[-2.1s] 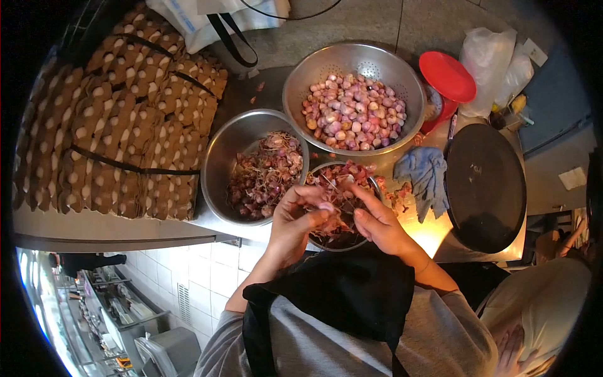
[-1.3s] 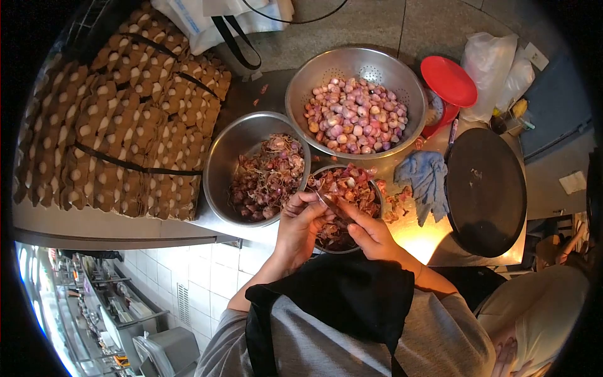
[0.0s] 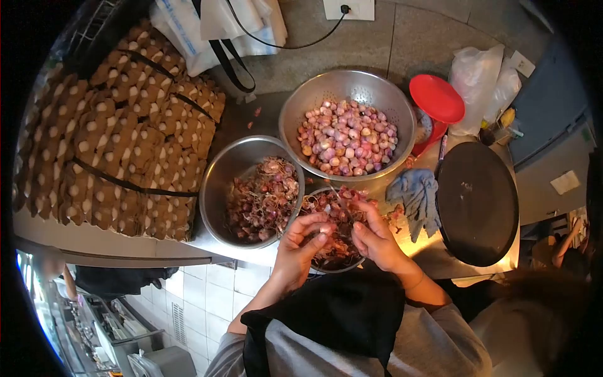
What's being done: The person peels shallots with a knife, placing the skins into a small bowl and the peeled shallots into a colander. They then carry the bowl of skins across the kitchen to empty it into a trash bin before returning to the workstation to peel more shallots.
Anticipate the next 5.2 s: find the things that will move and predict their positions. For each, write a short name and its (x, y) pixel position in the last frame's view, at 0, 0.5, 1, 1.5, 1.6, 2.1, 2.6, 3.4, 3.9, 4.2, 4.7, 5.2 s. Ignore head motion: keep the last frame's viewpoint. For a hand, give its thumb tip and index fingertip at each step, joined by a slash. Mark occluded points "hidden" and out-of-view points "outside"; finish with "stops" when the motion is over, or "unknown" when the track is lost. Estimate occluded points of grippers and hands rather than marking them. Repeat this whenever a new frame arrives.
small paring knife: (345, 205) (327, 223) (323, 229) (326, 227) (328, 226) (327, 227) (337, 213) (332, 208) (322, 219) (328, 219) (325, 222) (337, 215)
left hand: (325, 234)/(324, 220) (319, 230)/(320, 224) (327, 237)/(305, 219) (330, 237)/(306, 218) (330, 236)/(308, 218) (331, 237)/(309, 219) (319, 229)/(316, 218) (317, 227)/(317, 214) (321, 233)/(318, 222) (325, 231)/(318, 220) (320, 231)/(320, 218) (321, 229)/(320, 216)
right hand: (356, 224)/(349, 206) (347, 249)/(336, 224) (345, 251)/(337, 229) (347, 250)/(338, 227) (348, 249)/(338, 226) (348, 248)/(337, 227) (352, 234)/(345, 211) (350, 230)/(344, 210) (344, 245)/(335, 223) (349, 242)/(340, 222) (345, 245)/(337, 226) (351, 237)/(343, 217)

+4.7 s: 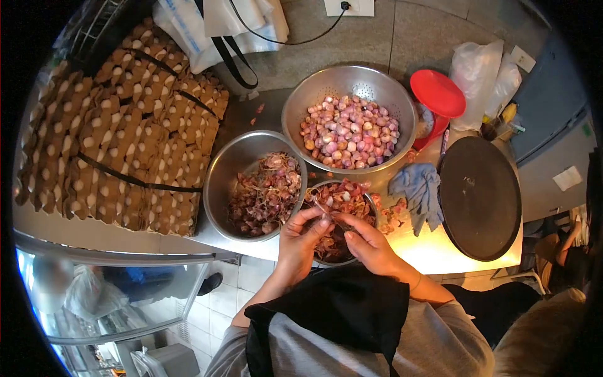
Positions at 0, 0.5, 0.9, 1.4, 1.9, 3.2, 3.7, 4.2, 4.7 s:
small paring knife: (327, 213) (339, 206) (346, 209) (339, 216) (341, 212) (325, 222) (333, 206) (349, 193) (326, 214)
two-lobed purple shallot: hidden hidden hidden hidden hidden (315, 223) (328, 217) (319, 216) (319, 220)
left hand: (322, 222)/(322, 209) (323, 220)/(322, 207) (296, 141)/(295, 124) (275, 168)/(272, 155) (237, 160)/(242, 168) (317, 224)/(319, 212) (322, 221)/(321, 207) (315, 220)/(315, 206) (320, 221)/(313, 214)
right hand: (347, 236)/(339, 218) (353, 228)/(345, 208) (354, 230)/(345, 210) (351, 229)/(340, 215) (351, 227)/(342, 213) (343, 241)/(336, 213) (347, 225)/(341, 218) (360, 211)/(354, 192) (343, 237)/(337, 211)

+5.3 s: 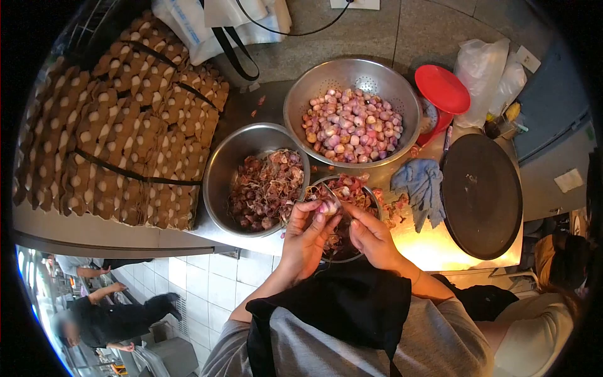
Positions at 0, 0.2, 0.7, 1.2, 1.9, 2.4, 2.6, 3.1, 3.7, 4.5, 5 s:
small paring knife: (336, 200) (345, 191) (354, 191) (340, 202) (352, 193) (334, 216) (333, 216) (331, 213) (329, 209) (345, 200) (342, 203)
left hand: (320, 215)/(317, 206) (323, 218)/(320, 208) (315, 213)/(314, 201) (325, 217)/(321, 201) (309, 206)/(325, 199) (315, 208)/(322, 195) (317, 209)/(321, 196) (324, 214)/(316, 195) (332, 226)/(323, 208) (319, 221)/(299, 196) (326, 222)/(298, 190)
right hand: (354, 224)/(342, 206) (358, 214)/(348, 196) (364, 213)/(358, 191) (354, 219)/(346, 203) (360, 216)/(355, 196) (349, 236)/(345, 210) (350, 235)/(346, 208) unknown

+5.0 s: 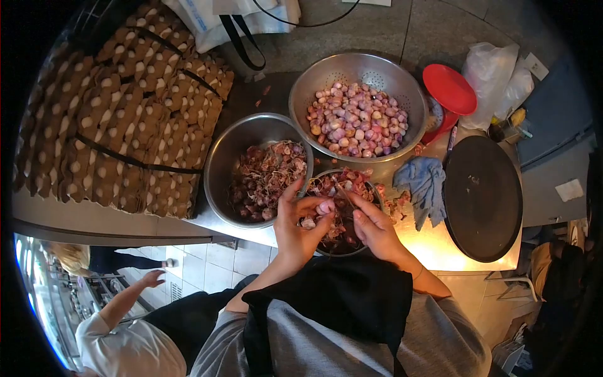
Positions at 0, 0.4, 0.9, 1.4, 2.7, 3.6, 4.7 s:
small paring knife: (346, 197) (347, 195) (345, 193) (343, 195) (341, 192) (330, 201) (333, 209)
left hand: (329, 215)/(301, 182) (319, 200)/(320, 187) (328, 206)/(320, 191) (331, 215)/(322, 203) (311, 196)/(323, 187) (327, 208)/(323, 194) (330, 213)/(323, 199)
right hand: (354, 215)/(347, 192) (358, 220)/(350, 196) (361, 215)/(348, 196) (359, 219)/(346, 201) (356, 219)/(348, 195) (351, 226)/(348, 197) (351, 230)/(344, 202)

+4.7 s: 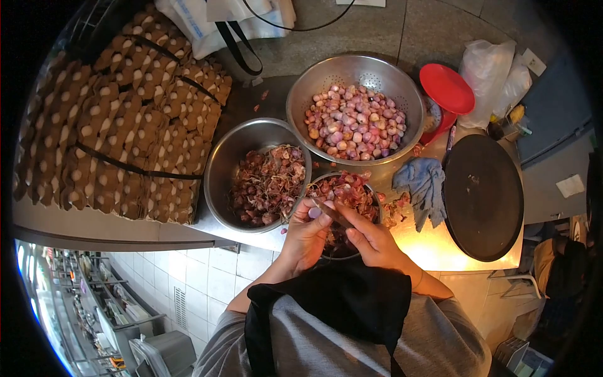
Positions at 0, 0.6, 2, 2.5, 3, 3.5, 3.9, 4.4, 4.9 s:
small paring knife: (331, 213) (332, 207) (331, 204) (344, 194) (346, 194) (347, 202) (344, 202) (347, 197) (333, 210)
left hand: (328, 217)/(321, 204) (329, 217)/(322, 203) (325, 213)/(326, 200) (322, 208)/(327, 193) (311, 163)/(315, 149) (285, 132)/(285, 128) (293, 155)/(284, 144) (271, 177)/(273, 161) (285, 207)/(291, 175)
right hand: (349, 233)/(342, 206) (352, 231)/(343, 206) (351, 226)/(343, 200) (359, 216)/(353, 193) (359, 222)/(353, 201) (358, 223)/(352, 202) (357, 224)/(351, 204) (359, 224)/(352, 203) (348, 238)/(339, 216)

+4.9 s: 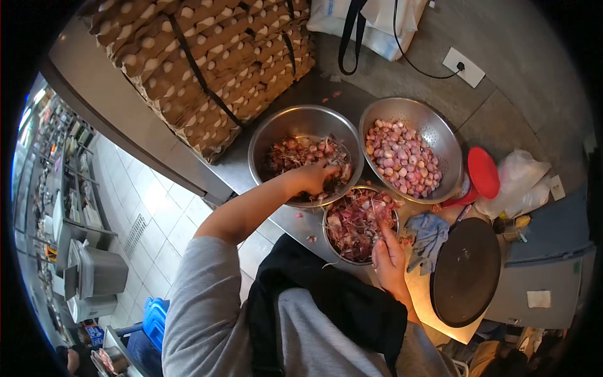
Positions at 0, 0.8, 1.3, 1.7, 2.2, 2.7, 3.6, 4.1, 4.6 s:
small paring knife: (377, 215) (383, 212) (382, 213) (378, 226) (387, 233) (378, 210) (372, 222) (375, 218) (381, 219)
reddish shallot: hidden hidden (332, 164) (379, 206) (382, 226) (367, 217) (369, 206) (371, 218) (373, 220)
left hand: (319, 194)/(337, 172) (314, 168)/(315, 162) (335, 166)/(338, 157) (375, 203)/(377, 195) (381, 236)/(380, 224) (364, 219)/(369, 210) (366, 206)/(369, 197) (370, 224)/(372, 212) (372, 226)/(374, 209)
right hand: (379, 242)/(378, 222) (380, 233)/(385, 214) (377, 232)/(382, 211) (379, 249)/(383, 231) (388, 240)/(388, 226) (382, 229)/(378, 224) (373, 246)/(377, 226) (375, 239)/(380, 222) (384, 229)/(385, 220)

